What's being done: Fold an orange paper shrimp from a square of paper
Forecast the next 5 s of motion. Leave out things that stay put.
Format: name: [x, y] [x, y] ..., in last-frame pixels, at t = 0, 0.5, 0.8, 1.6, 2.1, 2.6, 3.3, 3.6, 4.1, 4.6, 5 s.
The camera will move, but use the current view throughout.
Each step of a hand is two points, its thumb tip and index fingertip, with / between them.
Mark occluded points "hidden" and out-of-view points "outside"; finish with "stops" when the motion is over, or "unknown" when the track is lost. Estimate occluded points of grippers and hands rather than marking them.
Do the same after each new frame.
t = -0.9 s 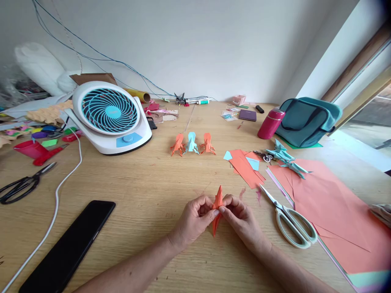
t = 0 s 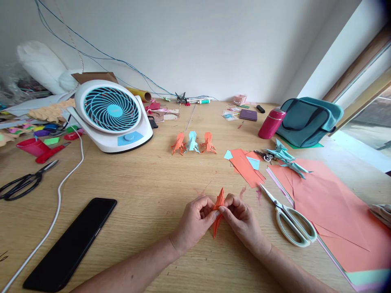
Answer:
orange folded paper shrimp in progress: [219, 210] [222, 208] [222, 209] [220, 213] [221, 220] [221, 221] [221, 224] [222, 223] [219, 209] [218, 211] [219, 222]
left hand: [222, 208]/[213, 218] [225, 213]/[216, 219] [223, 213]/[209, 222] [226, 213]/[211, 221] [223, 220]/[210, 225] [223, 221]/[211, 226] [223, 225]/[213, 228] [225, 223]/[212, 227] [225, 211]/[214, 217] [224, 212]/[216, 217] [223, 224]/[216, 225]
right hand: [220, 208]/[223, 213] [222, 205]/[227, 211] [221, 208]/[226, 213] [222, 206]/[223, 207] [224, 204]/[226, 212] [225, 201]/[223, 212] [228, 199]/[219, 205] [229, 197]/[220, 206] [220, 207]/[222, 209] [221, 208]/[225, 207] [226, 213]/[231, 215]

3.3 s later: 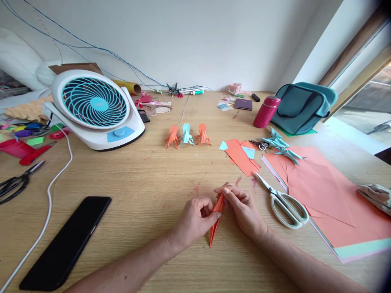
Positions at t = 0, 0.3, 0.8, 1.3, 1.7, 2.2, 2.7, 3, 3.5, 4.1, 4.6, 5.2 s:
orange folded paper shrimp in progress: [217, 213] [217, 212] [214, 200] [213, 201] [214, 211] [221, 227] [223, 224] [223, 232] [226, 232] [222, 228] stops
left hand: [219, 214]/[209, 218] [220, 213]/[208, 217] [220, 201]/[210, 207] [219, 202]/[212, 207] [219, 213]/[212, 215] [223, 231]/[214, 227] [222, 230]/[215, 227] [220, 238]/[217, 238] [221, 235]/[221, 243] [220, 241]/[222, 243] [216, 238]/[222, 240] [215, 239]/[224, 243]
right hand: [223, 189]/[214, 196] [224, 187]/[216, 196] [215, 197]/[218, 199] [215, 198]/[220, 197] [221, 203]/[226, 204] [232, 223]/[236, 223] [234, 223]/[238, 228] [233, 232]/[233, 236] [235, 236]/[238, 242] [231, 235]/[235, 240] [236, 232]/[233, 238] [230, 234]/[234, 242]

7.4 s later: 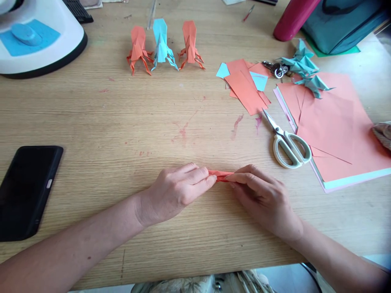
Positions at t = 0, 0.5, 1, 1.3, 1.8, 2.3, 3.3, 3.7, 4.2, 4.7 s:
orange folded paper shrimp in progress: [213, 175] [213, 175] [213, 174] [213, 174] [213, 174] [213, 175] [217, 174] [198, 180] [198, 182] [197, 185]
left hand: [203, 179]/[215, 180] [205, 180]/[216, 181] [207, 183]/[216, 181] [205, 183]/[215, 182] [207, 183]/[214, 182] [204, 187]/[216, 182] [207, 182]/[215, 181] [209, 178]/[205, 164] [213, 186]/[206, 184] [209, 189]/[198, 192]
right hand: [235, 184]/[223, 181] [232, 192]/[223, 190] [227, 200]/[221, 190] [228, 200]/[220, 186] [226, 196]/[219, 190] [225, 200]/[218, 187] [224, 185]/[222, 188] [221, 181]/[218, 187] [209, 180]/[212, 184] [211, 193]/[218, 193]

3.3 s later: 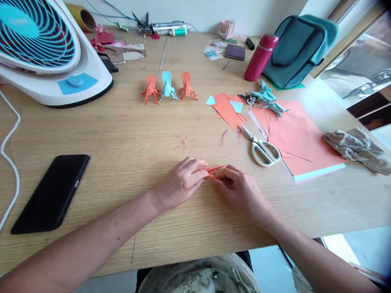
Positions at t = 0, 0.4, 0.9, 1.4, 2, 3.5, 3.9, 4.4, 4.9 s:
orange folded paper shrimp in progress: [210, 172] [195, 173] [196, 175] [195, 176] [197, 181] [200, 184] [197, 173] [205, 167] [205, 169]
left hand: [203, 177]/[209, 176] [203, 171]/[201, 162] [207, 176]/[202, 177] [204, 179]/[196, 182] [208, 181]/[197, 182] [210, 185]/[193, 186] [207, 170]/[197, 177] [207, 169]/[203, 167] [202, 169]/[198, 161]
right hand: [216, 180]/[215, 183] [212, 173]/[210, 177] [203, 173]/[207, 177] [205, 179]/[211, 182] [216, 172]/[215, 185] [216, 166]/[216, 186] [200, 188]/[201, 178] [201, 177]/[207, 178] [202, 173]/[209, 176]

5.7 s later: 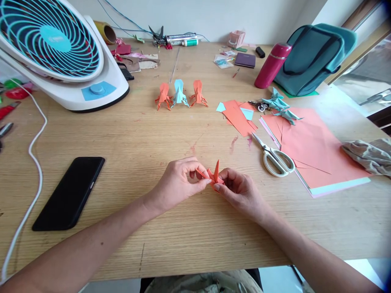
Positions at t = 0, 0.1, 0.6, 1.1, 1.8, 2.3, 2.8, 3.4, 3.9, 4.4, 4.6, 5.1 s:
orange folded paper shrimp in progress: [215, 178] [215, 178] [214, 182] [217, 178] [218, 182] [221, 184] [226, 179] [221, 183] [223, 181] [224, 180] [223, 180] [221, 183]
left hand: [207, 179]/[208, 182] [207, 178]/[207, 181] [208, 182]/[207, 185] [207, 179]/[211, 185] [203, 187]/[207, 201] [206, 183]/[212, 194] [218, 184]/[218, 177] [216, 185]/[210, 191] [215, 181]/[211, 190] [214, 179]/[204, 193] [213, 172]/[209, 186] [219, 186]/[205, 195]

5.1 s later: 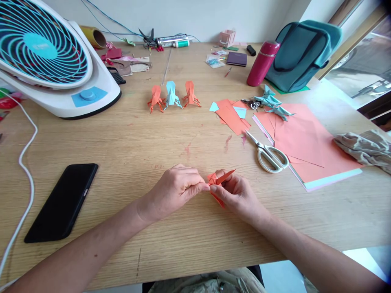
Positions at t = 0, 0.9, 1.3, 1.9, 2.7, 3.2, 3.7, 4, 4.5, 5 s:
orange folded paper shrimp in progress: [214, 183] [217, 180] [210, 177] [212, 181] [211, 182] [215, 163] [209, 167] [210, 169] [212, 166] [212, 163]
left hand: [212, 186]/[199, 196] [214, 183]/[207, 187] [207, 176]/[201, 182] [212, 182]/[205, 188] [214, 179]/[202, 189] [218, 153]/[211, 166] [207, 151]/[203, 168] [206, 150]/[205, 169] [212, 156]/[205, 166] [219, 162]/[214, 167]
right hand: [207, 189]/[212, 188] [209, 184]/[213, 186] [212, 180]/[215, 184] [208, 186]/[213, 189] [207, 188]/[213, 193] [212, 166]/[214, 175] [206, 169]/[210, 178] [207, 170]/[210, 180] [209, 169]/[211, 178] [209, 167]/[211, 175]

